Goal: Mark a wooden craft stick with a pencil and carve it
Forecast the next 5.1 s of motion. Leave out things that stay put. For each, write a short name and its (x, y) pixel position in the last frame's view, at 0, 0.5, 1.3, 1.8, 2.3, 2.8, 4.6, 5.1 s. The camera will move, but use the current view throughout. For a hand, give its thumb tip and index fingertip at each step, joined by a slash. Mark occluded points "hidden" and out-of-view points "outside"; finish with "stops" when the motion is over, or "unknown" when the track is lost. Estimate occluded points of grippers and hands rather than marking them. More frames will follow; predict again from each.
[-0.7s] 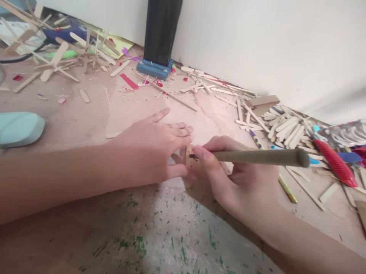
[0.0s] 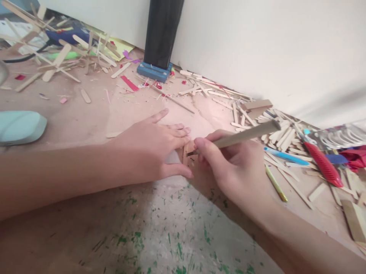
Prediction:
wooden-handled carving chisel: (230, 140) (239, 150) (228, 137) (231, 142) (226, 135) (230, 140) hidden (235, 152)
right hand: (194, 143)/(197, 158) (198, 143)/(200, 154) (193, 138)/(196, 155) (194, 136)/(198, 153) (217, 122)/(216, 135) (230, 129)/(234, 138) unknown

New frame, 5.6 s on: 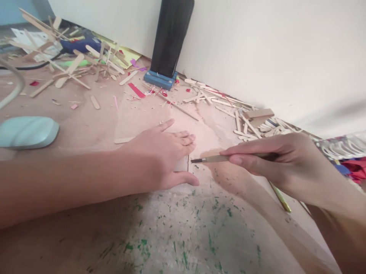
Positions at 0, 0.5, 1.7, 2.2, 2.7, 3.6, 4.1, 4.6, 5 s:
wooden-handled carving chisel: (234, 158) (236, 155) (237, 157) (243, 158) (239, 155) (232, 150) stops
notched wooden craft stick: (190, 163) (190, 163) (193, 163) (198, 167) (194, 152) (192, 152) stops
left hand: (200, 182)/(193, 147) (198, 181)/(194, 147) (182, 160)/(182, 170) (181, 160)/(186, 171) (185, 148)/(186, 157) (175, 148)/(184, 161) (180, 146)/(185, 161) stops
right hand: (225, 156)/(220, 153) (228, 155)/(229, 154) (229, 160)/(224, 156) (238, 163)/(234, 157) unknown

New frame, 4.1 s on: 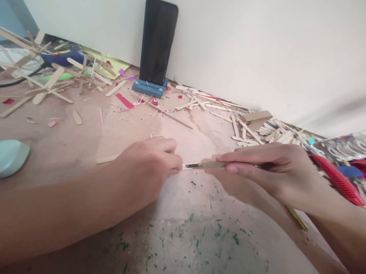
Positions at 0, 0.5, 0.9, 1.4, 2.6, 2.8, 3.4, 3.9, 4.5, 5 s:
wooden-handled carving chisel: (228, 163) (228, 162) (228, 162) (231, 164) (236, 166) (237, 164) (240, 174) (245, 170) (249, 178) (241, 180)
notched wooden craft stick: (185, 167) (186, 166) (185, 167) (185, 167) (189, 171) (193, 176) (186, 181) (188, 190) stops
left hand: (172, 160)/(180, 177) (173, 159)/(180, 175) (172, 160)/(177, 177) (171, 160)/(176, 177) (166, 162)/(179, 180) (171, 162)/(185, 177) (191, 193)/(185, 176) (193, 215)/(183, 182) (198, 216)/(192, 178) (197, 213)/(189, 178)
right hand: (223, 166)/(216, 161) (224, 162)/(216, 159) (225, 164)/(221, 157) (228, 164)/(223, 160) (226, 162)/(220, 164) (231, 163)/(227, 164) (225, 175)/(227, 171) (220, 188)/(221, 178) (206, 184)/(203, 178) (203, 183)/(201, 179)

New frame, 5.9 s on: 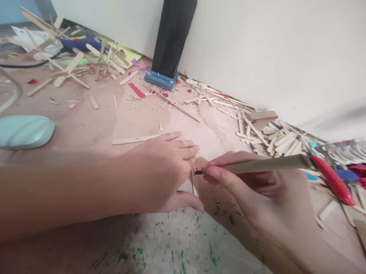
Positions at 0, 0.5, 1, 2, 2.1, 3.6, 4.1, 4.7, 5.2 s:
wooden-handled carving chisel: (249, 167) (248, 171) (249, 172) (247, 166) (246, 165) (239, 158) (238, 159) (237, 159) (235, 159)
right hand: (204, 173)/(206, 171) (215, 168)/(210, 167) (215, 173)/(211, 169) (218, 163)/(215, 166) (217, 162)/(213, 167) (223, 159)/(215, 161) (219, 161)/(212, 164) stops

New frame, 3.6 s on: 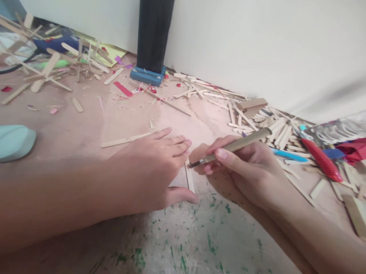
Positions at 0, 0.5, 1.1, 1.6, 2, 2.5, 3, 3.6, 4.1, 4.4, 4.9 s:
wooden-handled carving chisel: (230, 148) (229, 149) (227, 149) (226, 149) (227, 150) (227, 149) (228, 147) (231, 149) (245, 166) (246, 163) (242, 161)
right hand: (215, 150)/(207, 154) (210, 153)/(204, 156) (212, 151)/(204, 156) (209, 151)/(203, 156) (211, 153)/(206, 156) (211, 153)/(207, 156) (214, 150)/(210, 153) (213, 150)/(210, 160) (206, 164)/(206, 168) (206, 162)/(206, 168) (203, 158)/(204, 166)

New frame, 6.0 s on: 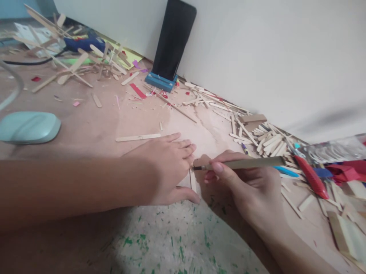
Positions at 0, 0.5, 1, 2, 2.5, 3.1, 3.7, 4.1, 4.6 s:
wooden-handled carving chisel: (237, 164) (238, 164) (236, 166) (239, 164) (235, 163) (234, 158) (231, 158) (232, 158) (228, 155)
right hand: (212, 162)/(212, 167) (212, 160)/(212, 165) (210, 160)/(212, 165) (210, 160)/(211, 167) (211, 157)/(209, 164) (216, 154)/(213, 161) (213, 155)/(207, 162) (213, 154)/(208, 161) (213, 155)/(208, 159)

